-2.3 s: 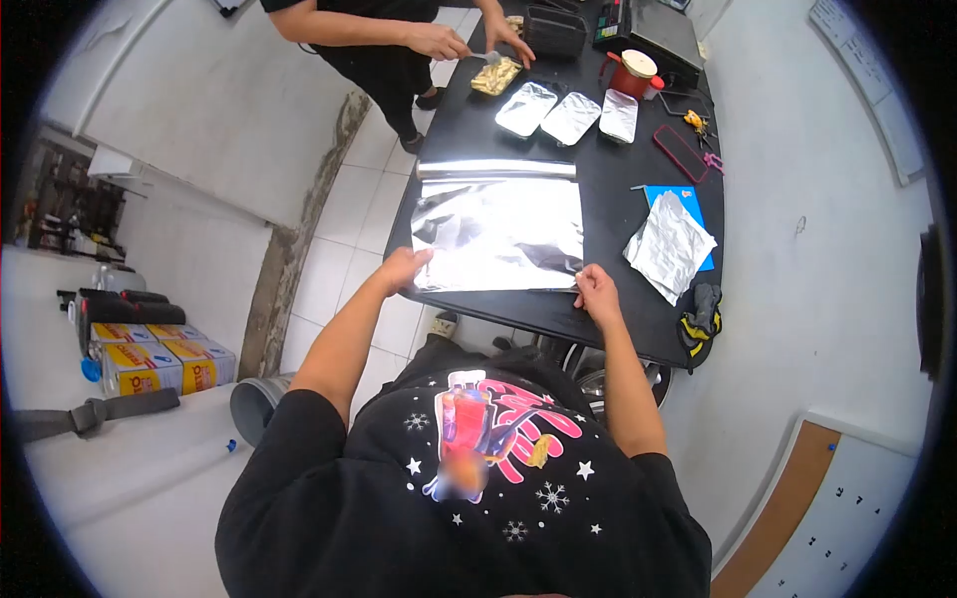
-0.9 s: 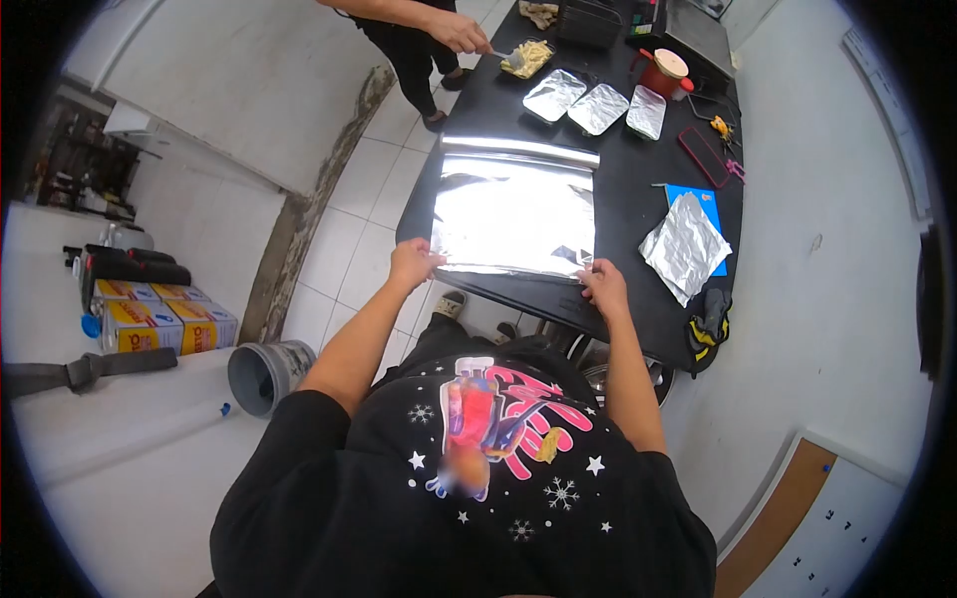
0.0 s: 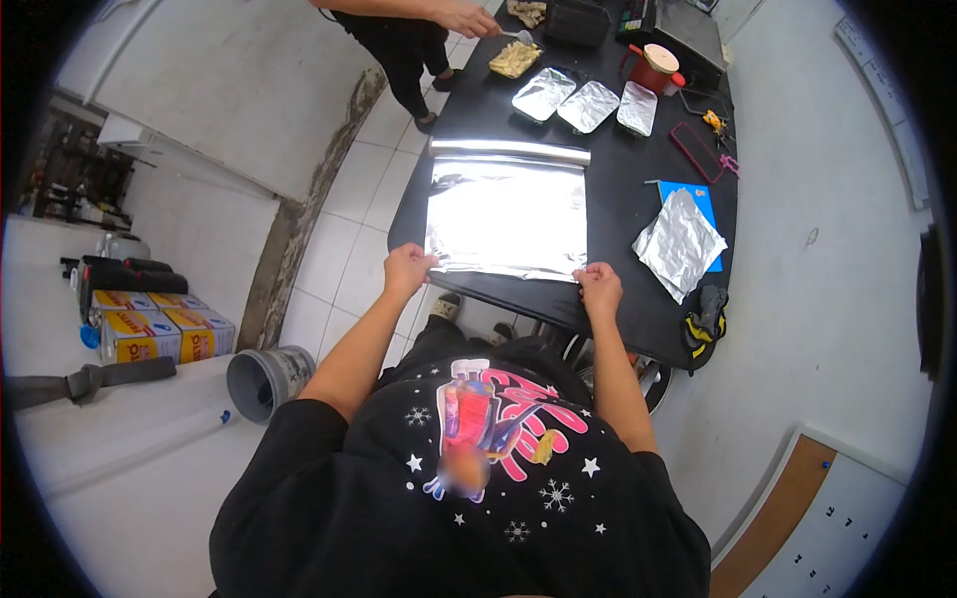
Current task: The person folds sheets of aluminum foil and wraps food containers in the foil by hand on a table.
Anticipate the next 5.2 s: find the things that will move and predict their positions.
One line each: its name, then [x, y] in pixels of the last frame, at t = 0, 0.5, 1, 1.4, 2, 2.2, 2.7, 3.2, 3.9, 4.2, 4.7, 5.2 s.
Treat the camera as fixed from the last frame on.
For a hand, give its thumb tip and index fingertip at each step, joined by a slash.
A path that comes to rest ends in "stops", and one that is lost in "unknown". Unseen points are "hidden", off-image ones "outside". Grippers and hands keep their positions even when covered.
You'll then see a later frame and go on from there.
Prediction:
aluminum foil roll: [510, 151] [510, 151] [510, 151] [523, 155] [535, 149] stops
aluminum foil sheet: [507, 221] [508, 224] [507, 224] [532, 230] [533, 236] [534, 237] [537, 235] [536, 237] [535, 233] [533, 226] stops
left hand: [435, 259]/[424, 261] [434, 259]/[424, 261] [433, 259]/[424, 258] [426, 256]/[416, 258] [548, 318]/[564, 286] [544, 324]/[560, 291] [560, 327]/[571, 287] [476, 321]/[486, 289] [484, 206]/[488, 188] [447, 269]/[444, 260] [451, 301]/[463, 275] [451, 241]/[457, 209]
right hand: [576, 273]/[586, 273] [493, 306]/[493, 270] [503, 313]/[510, 274] [542, 308]/[569, 274] [563, 316]/[573, 284] [587, 318]/[588, 287] [577, 316]/[579, 283] [583, 316]/[580, 282] [576, 301]/[575, 278] [573, 299]/[573, 277] stops

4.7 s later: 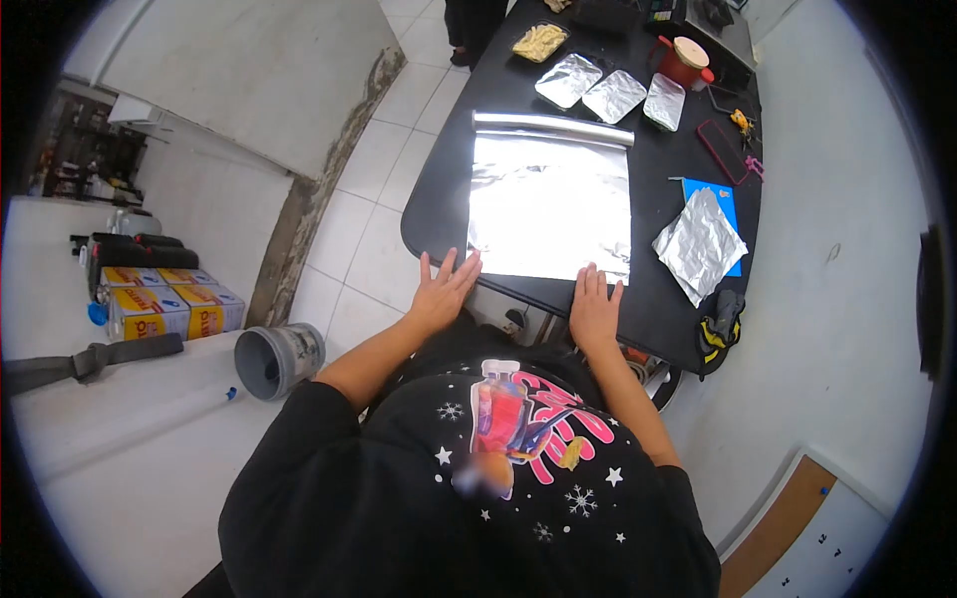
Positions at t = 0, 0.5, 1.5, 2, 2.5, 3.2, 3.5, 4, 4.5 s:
aluminum foil sheet: [549, 211] [554, 215] [557, 219] [575, 252] [559, 331] stops
left hand: [463, 290]/[477, 263] [466, 229]/[474, 196] [519, 185]/[504, 171] [530, 256]/[566, 238] [607, 288]/[609, 285] [633, 287]/[626, 257] [634, 288]/[626, 256] [635, 288]/[623, 261] [600, 266]/[621, 258]
right hand: [581, 296]/[588, 269] [584, 299]/[590, 271] [582, 284]/[586, 266] [598, 275]/[608, 274] [596, 365]/[597, 366] [606, 380]/[597, 375] [596, 379]/[588, 374] [583, 382]/[573, 372] [576, 382]/[569, 371]

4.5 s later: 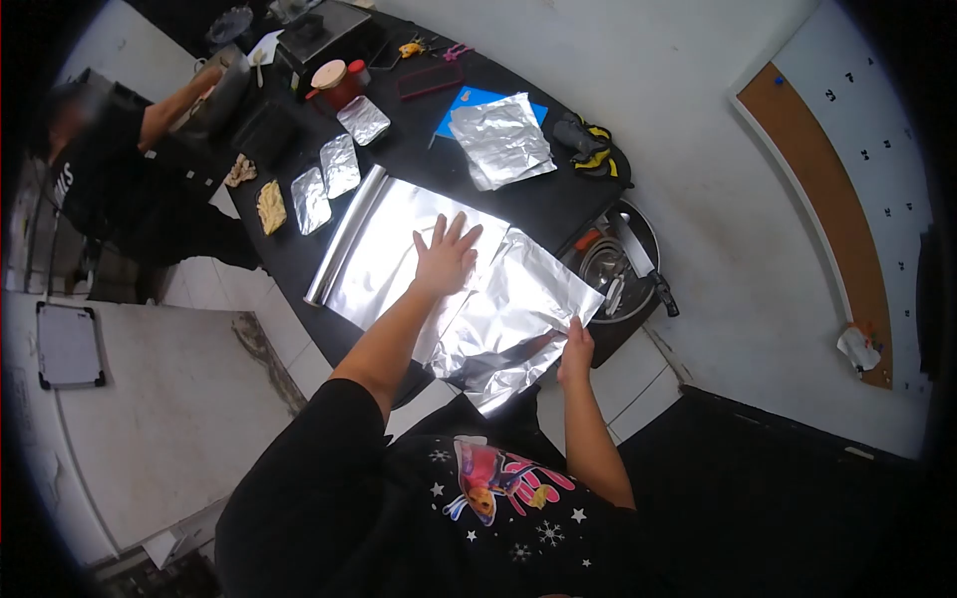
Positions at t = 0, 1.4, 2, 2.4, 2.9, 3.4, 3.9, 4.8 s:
aluminum foil sheet: [516, 317] [516, 340] [520, 350] [517, 361] [529, 382] [538, 431] [459, 392] [440, 325]
left hand: [472, 253]/[475, 229] [471, 252]/[473, 225] [442, 314]/[439, 286] [436, 320]/[428, 292] [437, 321]/[427, 293] [450, 407]/[457, 379] [385, 389]/[387, 389] [388, 337]/[393, 329]
right hand: [575, 318]/[565, 319] [533, 381]/[535, 372] [530, 395]/[534, 386] [519, 407]/[528, 398] [525, 428]/[533, 422] [553, 473]/[560, 446] [504, 419]/[503, 384] [498, 309]/[476, 301]

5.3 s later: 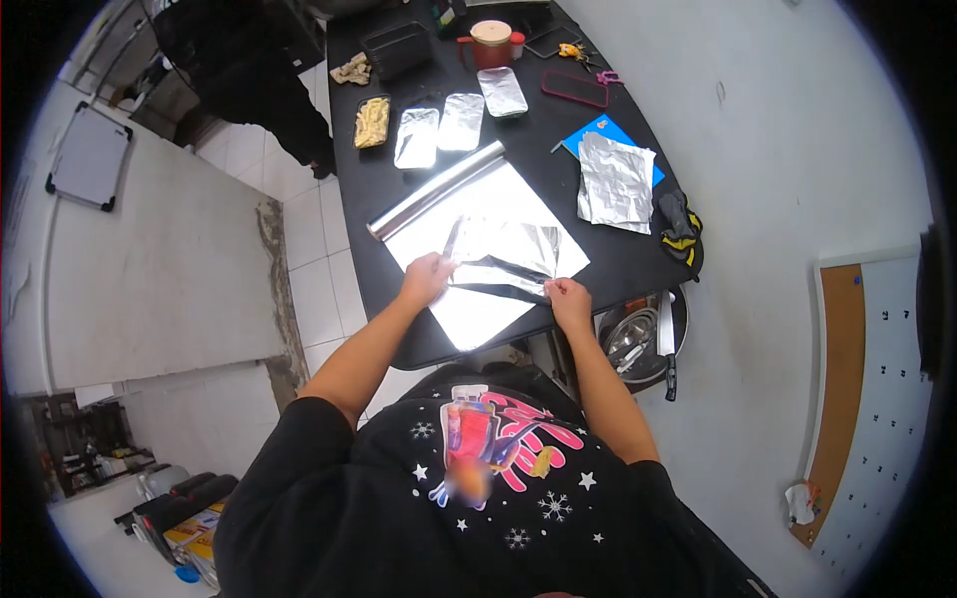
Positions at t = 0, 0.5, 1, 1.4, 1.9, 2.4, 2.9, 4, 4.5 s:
left hand: [452, 266]/[445, 270] [451, 256]/[444, 265] [450, 257]/[441, 267] [450, 257]/[440, 264] [442, 268]/[437, 272] [440, 271]/[431, 268] [433, 264]/[430, 257] [440, 253]/[435, 234] [438, 275]/[426, 265]
right hand: [547, 283]/[551, 287] [551, 280]/[558, 280] [487, 276]/[484, 247] [487, 278]/[486, 250] unknown

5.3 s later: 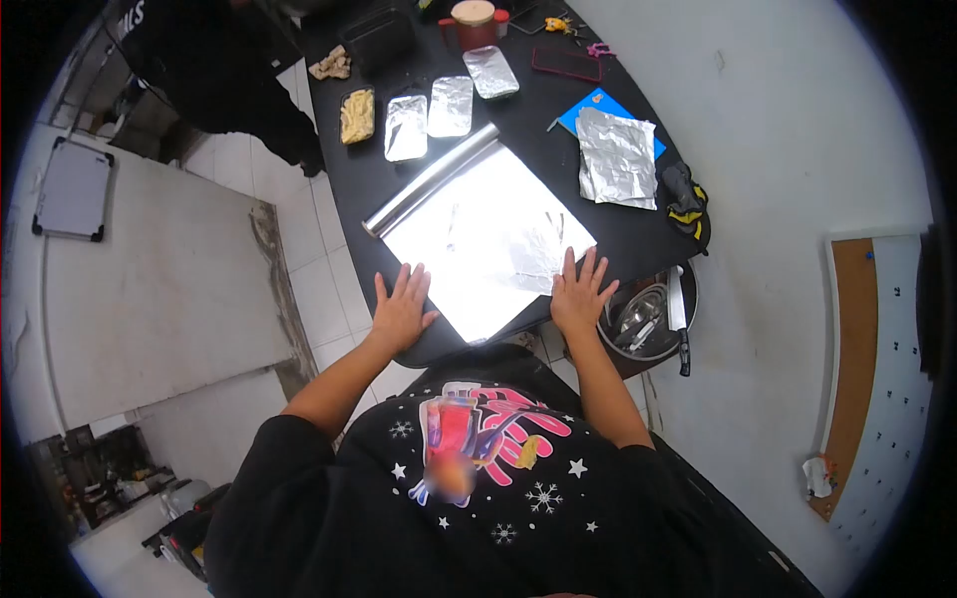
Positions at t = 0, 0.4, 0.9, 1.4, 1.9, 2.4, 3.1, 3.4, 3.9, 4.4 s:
aluminum foil sheet: [508, 247] [508, 242] [523, 242] [523, 251] [524, 240] [526, 230] [528, 229] [528, 228] [523, 255] [524, 254]
left hand: [434, 313]/[425, 277] [459, 216]/[445, 195] [475, 235]/[475, 235] [514, 334]/[516, 325] [578, 241]/[577, 236] [586, 240]/[574, 237] [590, 241]/[576, 235] [588, 237]/[578, 233] [562, 247]/[576, 229] unknown
right hand: [558, 280]/[572, 251] [535, 321]/[538, 290] [558, 282]/[557, 269] [571, 274]/[571, 267] [620, 297]/[613, 297] [621, 306]/[616, 306] [611, 313]/[604, 315] [608, 314]/[599, 317] [603, 316]/[595, 320] [594, 325]/[587, 322]

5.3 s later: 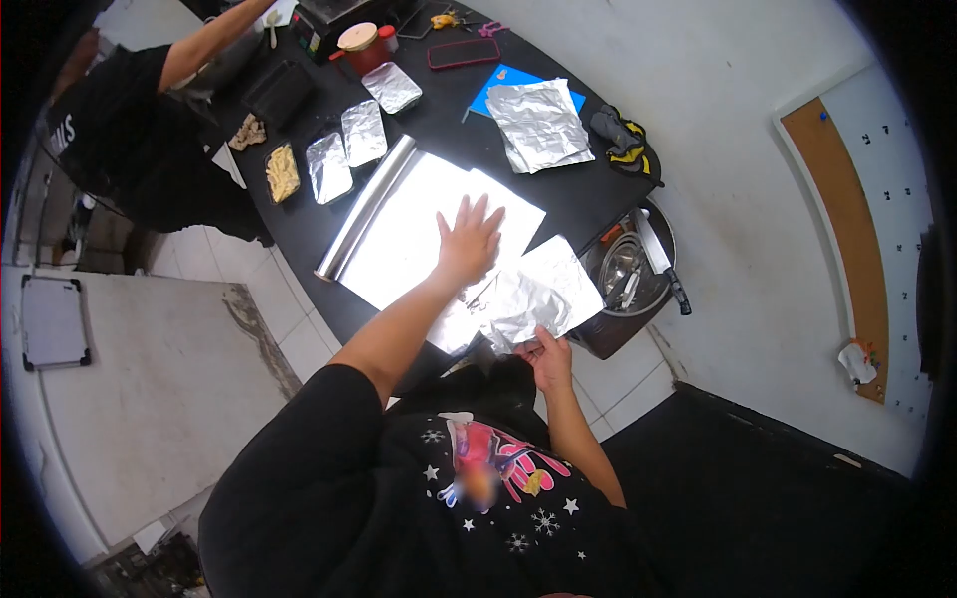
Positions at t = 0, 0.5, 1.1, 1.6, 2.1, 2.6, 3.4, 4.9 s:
aluminum foil sheet: [478, 247] [477, 249] [475, 251] [447, 252] [469, 235] [491, 226] [502, 192] [517, 115]
aluminum foil sheet: [538, 296] [538, 301] [551, 319] [519, 268] [487, 245] [502, 229] [512, 191] [520, 113]
crinkled aluminum foil sheet: [538, 126] [538, 126] [538, 126] [538, 126] [538, 126] [536, 124] [536, 121] [615, 157]
right hand: [541, 327]/[537, 326] [541, 335]/[541, 327] [540, 359]/[547, 347] [526, 310]/[532, 297] [501, 265]/[516, 259] [566, 140]/[545, 127] [567, 145]/[553, 135] [647, 183]/[650, 178]

